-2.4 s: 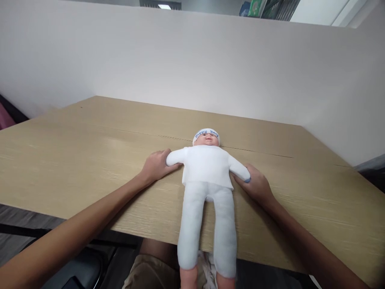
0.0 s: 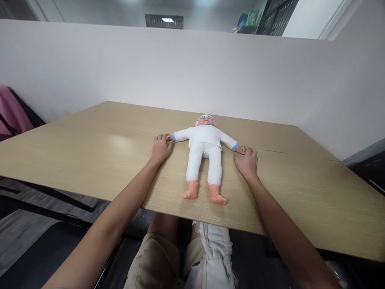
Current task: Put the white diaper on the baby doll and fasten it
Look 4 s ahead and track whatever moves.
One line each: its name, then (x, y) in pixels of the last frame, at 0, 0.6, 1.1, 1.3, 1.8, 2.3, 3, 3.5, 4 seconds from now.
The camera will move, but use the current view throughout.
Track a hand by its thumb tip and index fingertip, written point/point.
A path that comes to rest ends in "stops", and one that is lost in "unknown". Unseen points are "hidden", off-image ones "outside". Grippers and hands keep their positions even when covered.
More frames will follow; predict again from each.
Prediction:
white disposable diaper: (214, 258) (214, 258) (211, 270) (216, 288) (200, 273) (200, 260) (194, 247) (193, 228) (193, 224)
left hand: (172, 141)/(171, 135) (198, 264)/(196, 249) (219, 274)/(215, 254) outside/(220, 271) outside/(195, 265) (191, 272)/(191, 250) (167, 243)/(170, 233) (186, 177)/(216, 175) (205, 184)/(215, 187)
right hand: (236, 153)/(243, 146) (232, 257)/(235, 250) (222, 266)/(222, 261) outside/(226, 276) outside/(214, 282) (225, 270)/(234, 261) (186, 219)/(191, 194) (187, 219)/(191, 194) (188, 220)/(188, 197)

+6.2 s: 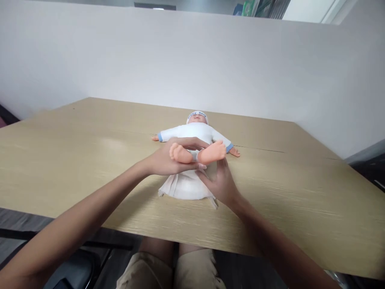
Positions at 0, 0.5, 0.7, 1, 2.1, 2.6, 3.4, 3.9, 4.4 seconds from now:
baby doll in white outfit: (196, 140) (197, 145) (195, 144) (194, 144) (194, 149) stops
white disposable diaper: (189, 180) (189, 180) (189, 180) (189, 180) (188, 179) (192, 153) (193, 158) (195, 164) (197, 162)
left hand: (207, 169)/(211, 153) (181, 162)/(182, 155) (174, 162)/(176, 158) (174, 183)/(176, 174) (176, 196)/(175, 181) (183, 138)/(180, 144) (188, 138)/(183, 145) (204, 144)/(205, 143) (211, 153)/(214, 151)
right hand: (199, 169)/(210, 145) (209, 161)/(211, 146) (209, 162)/(210, 150) (214, 168)/(205, 167) (204, 194)/(195, 178) (213, 147)/(210, 153) (208, 143)/(207, 151) (221, 162)/(222, 163) (219, 164)/(226, 164)

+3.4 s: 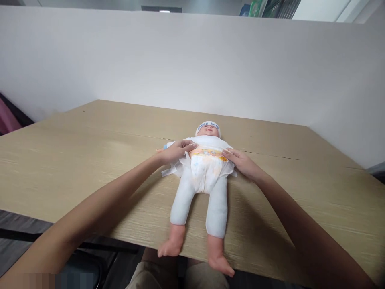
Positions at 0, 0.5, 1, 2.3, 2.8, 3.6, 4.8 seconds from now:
left hand: (199, 145)/(193, 152) (218, 153)/(217, 151) (223, 161)/(225, 158) (226, 170)/(225, 154) (225, 169)/(225, 156) (201, 149)/(201, 142) (202, 144)/(196, 152)
right hand: (221, 151)/(218, 158) (232, 170)/(233, 170) (229, 172)/(236, 172) (229, 152)/(232, 162) (225, 155)/(221, 157) (232, 162)/(223, 158) (194, 152)/(194, 138)

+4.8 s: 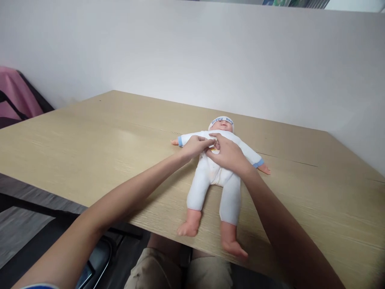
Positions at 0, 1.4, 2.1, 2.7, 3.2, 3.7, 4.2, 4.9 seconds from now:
white disposable diaper: (217, 165) (220, 164) (219, 160) (220, 157) (218, 159) stops
left hand: (218, 141)/(210, 149) (220, 196)/(214, 194) (215, 173)/(201, 173) (212, 170)/(207, 170) (212, 168)/(199, 158) (211, 169)/(205, 163) (214, 165)/(209, 163) (209, 154)/(204, 163)
right hand: (208, 148)/(208, 135) (228, 171)/(226, 164) (217, 175)/(221, 180) (217, 179)/(220, 178) (223, 171)/(232, 168) (224, 173)/(230, 172) (220, 174)/(223, 176) (226, 166)/(225, 172)

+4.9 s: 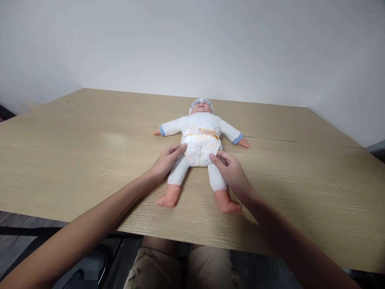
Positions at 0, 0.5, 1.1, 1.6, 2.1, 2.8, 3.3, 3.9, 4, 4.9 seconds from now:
left hand: (189, 143)/(188, 154) (187, 144)/(187, 154) (189, 143)/(186, 154) (186, 141)/(183, 155) (190, 147)/(189, 155) (196, 158)/(195, 155) (195, 165)/(197, 150) (192, 160)/(196, 152) (191, 158)/(195, 152) (187, 150)/(186, 150)
right hand: (208, 153)/(210, 159) (210, 151)/(212, 160) (208, 153)/(214, 162) (208, 154)/(212, 161) (204, 160)/(210, 161) (204, 160)/(207, 163) (204, 159)/(205, 159) (204, 161)/(206, 160) (204, 162)/(204, 157) (214, 156)/(213, 157)

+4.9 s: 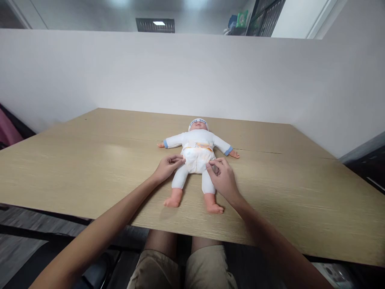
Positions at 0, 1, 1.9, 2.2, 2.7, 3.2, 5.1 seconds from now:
baby doll in white outfit: (197, 150) (199, 153) outside outside outside outside outside
white disposable diaper: (197, 159) (199, 163) outside outside outside outside hidden
left hand: (186, 160)/(185, 160) (179, 145)/(174, 142) outside outside outside outside outside
right hand: (206, 164)/(207, 165) (218, 146)/(219, 142) (198, 277)/(187, 263) outside/(203, 276) (217, 278)/(216, 283) outside unknown

